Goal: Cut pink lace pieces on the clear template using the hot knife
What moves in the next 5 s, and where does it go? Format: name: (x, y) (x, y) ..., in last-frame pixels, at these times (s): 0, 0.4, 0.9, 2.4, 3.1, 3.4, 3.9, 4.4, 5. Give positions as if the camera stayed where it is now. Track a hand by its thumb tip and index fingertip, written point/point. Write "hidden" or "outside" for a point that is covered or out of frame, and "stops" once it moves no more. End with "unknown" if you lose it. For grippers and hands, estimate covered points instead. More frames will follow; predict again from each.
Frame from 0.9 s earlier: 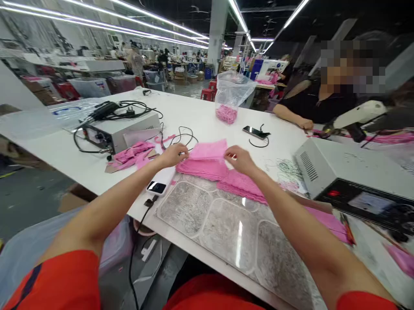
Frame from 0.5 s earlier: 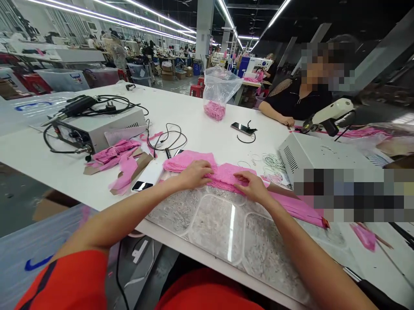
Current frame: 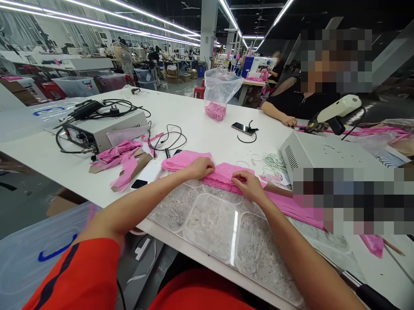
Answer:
pink lace piece: (226, 173) (227, 174) (219, 221) stops
pink lace piece: hidden hidden (230, 177) (220, 174) (278, 179) (276, 240) (273, 242) stops
left hand: (211, 170)/(212, 173) (210, 175)/(211, 178) (192, 196)/(195, 200) (210, 174)/(211, 178) (250, 187)/(249, 187) (244, 244)/(247, 243) (258, 240)/(260, 234) (267, 195)/(267, 197) (263, 192)/(266, 196)
right hand: (232, 179)/(232, 180) (243, 182)/(238, 181) (224, 201)/(222, 201) (224, 169)/(224, 172) (302, 182)/(301, 183) (321, 259)/(322, 262) (302, 253)/(299, 253) (319, 237)/(315, 240) (276, 201)/(270, 201)

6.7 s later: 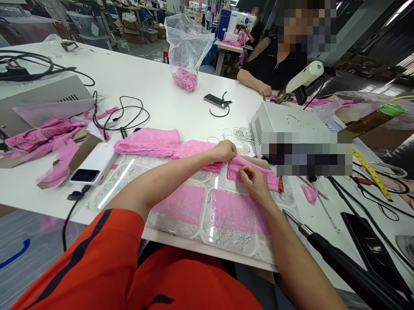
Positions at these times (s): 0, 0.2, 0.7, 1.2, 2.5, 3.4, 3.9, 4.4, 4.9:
sheer pink mesh piece: (254, 170) (253, 169) (253, 169) (254, 169) (247, 186) (240, 212) (240, 204) (219, 194) (172, 192)
sheer pink mesh piece: hidden hidden hidden hidden (246, 193) (237, 215) (242, 211) (233, 208) (244, 211)
right hand: (240, 170)/(239, 174) (242, 170)/(239, 171) (235, 174)/(235, 176) (236, 174)/(235, 177) (249, 180)/(245, 179) (241, 205)/(234, 199) (254, 198)/(254, 201) (222, 186)/(221, 182) (172, 181)/(169, 165)

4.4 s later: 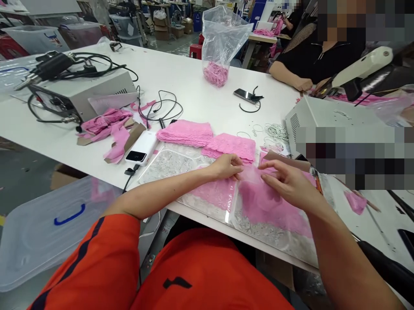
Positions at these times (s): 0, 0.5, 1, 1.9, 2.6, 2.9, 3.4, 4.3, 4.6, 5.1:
sheer pink mesh piece: (254, 183) (208, 177) (214, 179) (213, 176) (214, 188) (207, 186) (200, 179) stops
sheer pink mesh piece: (265, 200) (279, 204) (279, 204) (279, 204) (279, 204) (279, 204) (277, 203) (278, 207) (275, 206) (273, 204)
left hand: (243, 168)/(242, 167) (212, 177)/(207, 165) (199, 168)/(198, 174) (200, 166)/(194, 173) (190, 187)/(201, 183) (181, 186)/(176, 190) (251, 214)/(255, 209) (255, 205)/(258, 200) (249, 198)/(255, 198) (242, 193)/(251, 198)
right hand: (260, 175)/(257, 173) (210, 166)/(205, 152) (237, 187)/(235, 189) (236, 187)/(234, 192) (231, 206)/(232, 214) (233, 207)/(232, 214) (306, 201)/(303, 197) (309, 225)/(304, 221) (307, 228)/(305, 226) (307, 229)/(305, 228)

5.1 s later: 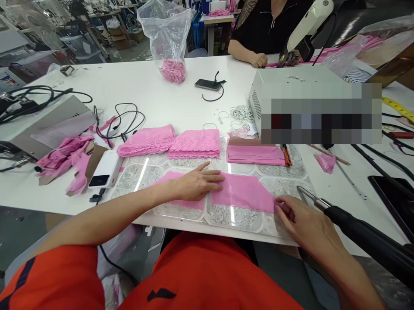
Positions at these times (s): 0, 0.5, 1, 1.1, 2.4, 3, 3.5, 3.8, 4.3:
black hot knife: (375, 246) (375, 246) (375, 246) (375, 246) outside outside outside outside outside
left hand: (211, 189)/(222, 191) (210, 190)/(221, 192) (214, 191)/(230, 192) (221, 192)/(238, 194) (248, 204)/(263, 199) (248, 205)/(263, 199) (248, 205)/(263, 199) (248, 205)/(263, 199) (240, 199)/(253, 197)
right hand: (278, 207)/(278, 206) (278, 207)/(278, 204) (286, 206)/(282, 202) (291, 209)/(285, 203) (376, 239)/(411, 221) outside outside/(412, 238) outside/(406, 236) outside

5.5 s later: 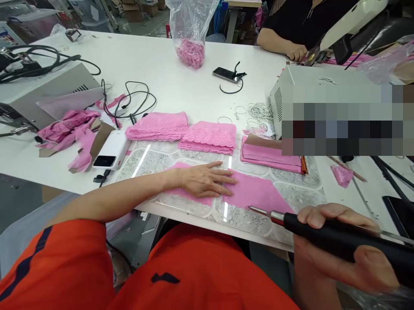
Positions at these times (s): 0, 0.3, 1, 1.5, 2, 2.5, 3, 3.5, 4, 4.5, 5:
black hot knife: (356, 245) (346, 237) (354, 243) (333, 235) (325, 230) (320, 227) (311, 228) (294, 229) (292, 228) (290, 224) (288, 224)
left hand: (219, 196)/(232, 197) (223, 197)/(228, 199) (222, 192)/(234, 198) (218, 187)/(234, 196) (217, 186)/(235, 195) (216, 186)/(235, 195) (220, 188)/(235, 192) (198, 202)/(212, 197) (199, 207)/(214, 195) stops
right hand: (357, 251)/(340, 222) (332, 235)/(320, 211) (340, 241)/(327, 215) (309, 226)/(297, 204) (299, 225)/(288, 202) (293, 223)/(281, 201) (285, 221)/(278, 207) (277, 229)/(267, 209) (275, 227)/(266, 207) (271, 223)/(263, 204) (262, 217)/(257, 207)

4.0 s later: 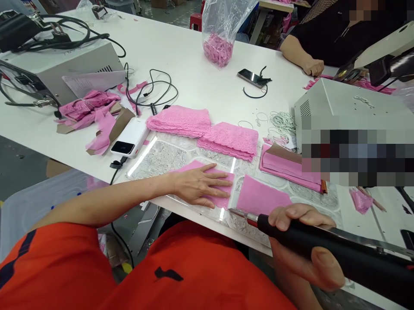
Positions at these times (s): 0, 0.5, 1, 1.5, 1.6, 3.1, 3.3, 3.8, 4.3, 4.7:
black hot knife: (340, 253) (338, 249) (335, 248) (297, 226) (278, 215) (199, 182) (232, 170) (240, 157) stops
left hand: (214, 209)/(230, 199) (213, 209)/(230, 199) (214, 210)/(230, 199) (179, 173)/(195, 175) (162, 172)/(181, 176) (153, 176)/(171, 181) (154, 177)/(169, 180) (178, 186)/(188, 179) stops
right hand: (317, 248)/(304, 224) (313, 243)/(300, 220) (302, 235)/(293, 223) (300, 230)/(289, 208) (281, 213)/(274, 197) (182, 177)/(183, 167) (211, 161)/(212, 155) (220, 150)/(222, 145) stops

